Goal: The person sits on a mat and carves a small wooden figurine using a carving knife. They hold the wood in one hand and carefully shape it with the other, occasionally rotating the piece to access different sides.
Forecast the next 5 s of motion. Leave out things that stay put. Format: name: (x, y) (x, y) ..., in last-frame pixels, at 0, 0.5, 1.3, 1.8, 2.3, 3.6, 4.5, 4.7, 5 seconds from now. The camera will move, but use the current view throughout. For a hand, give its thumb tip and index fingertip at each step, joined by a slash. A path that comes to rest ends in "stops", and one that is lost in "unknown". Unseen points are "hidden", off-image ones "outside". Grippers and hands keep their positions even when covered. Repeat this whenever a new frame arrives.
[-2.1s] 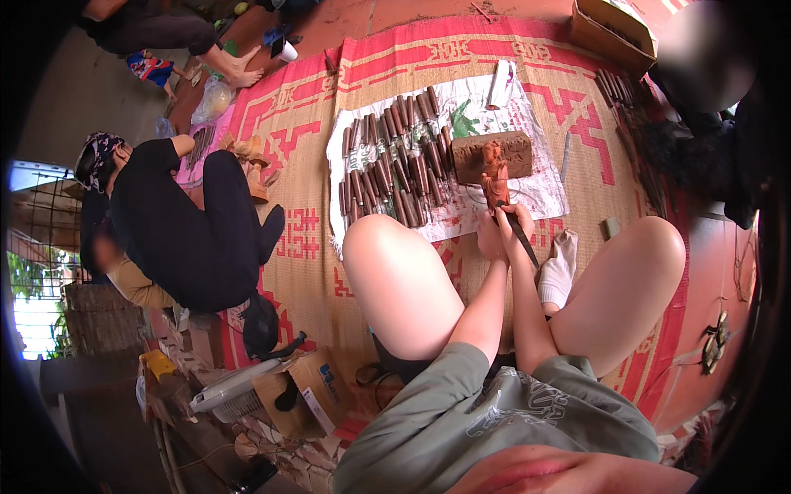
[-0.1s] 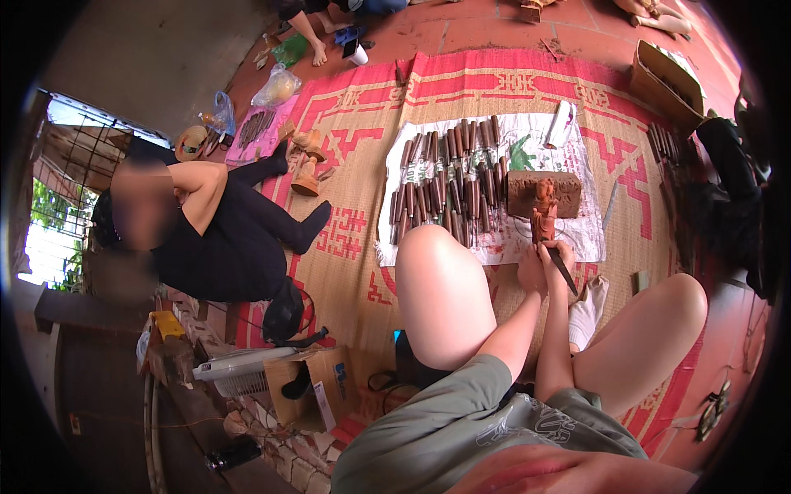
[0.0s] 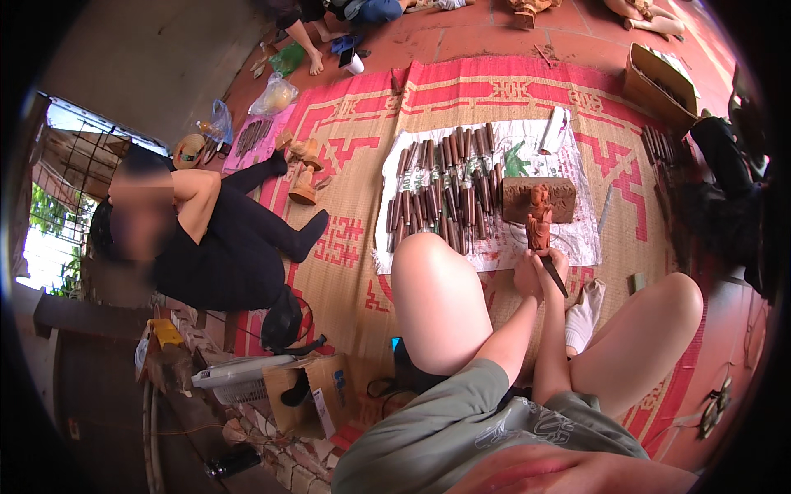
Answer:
dark carving knife: (552, 272) (559, 269) (568, 268) (567, 266) (561, 267) (561, 272) (566, 273) stops
left hand: (537, 256)/(530, 252) (540, 255)/(530, 251) (548, 257)/(533, 235) stops

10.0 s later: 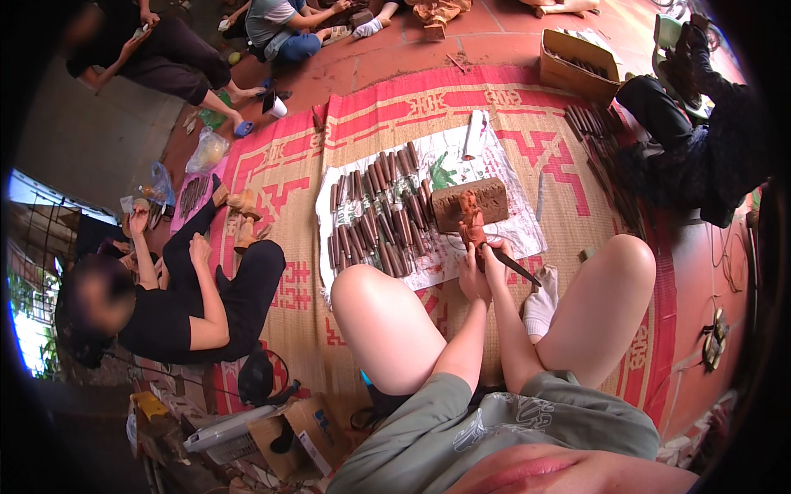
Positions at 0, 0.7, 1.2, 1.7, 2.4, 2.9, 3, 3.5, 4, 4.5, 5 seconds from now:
dark carving knife: (514, 264) (511, 265) (511, 268) (513, 266) (521, 262) (508, 270) (511, 271) (504, 277) (491, 270) (495, 278) (493, 280)
right hand: (486, 245)/(489, 249) (484, 246)/(487, 250) (489, 249)/(490, 250) (486, 248)/(487, 250) (490, 245)/(493, 247) (487, 249)/(495, 251) (487, 252)/(494, 254) (484, 251)/(490, 254) (474, 257)/(481, 256) stops

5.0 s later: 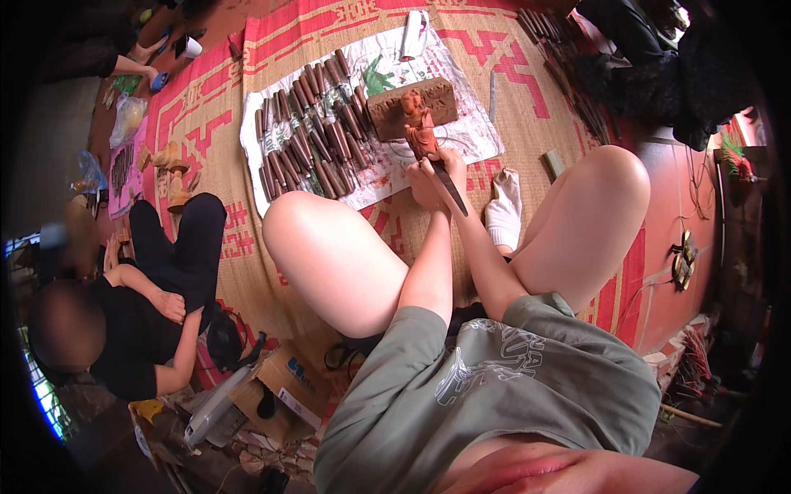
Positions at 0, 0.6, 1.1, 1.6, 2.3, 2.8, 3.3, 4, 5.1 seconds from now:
dark carving knife: (450, 188) (458, 184) (459, 176) (457, 185) (462, 175) (456, 175) (464, 164) (468, 167) (460, 184)

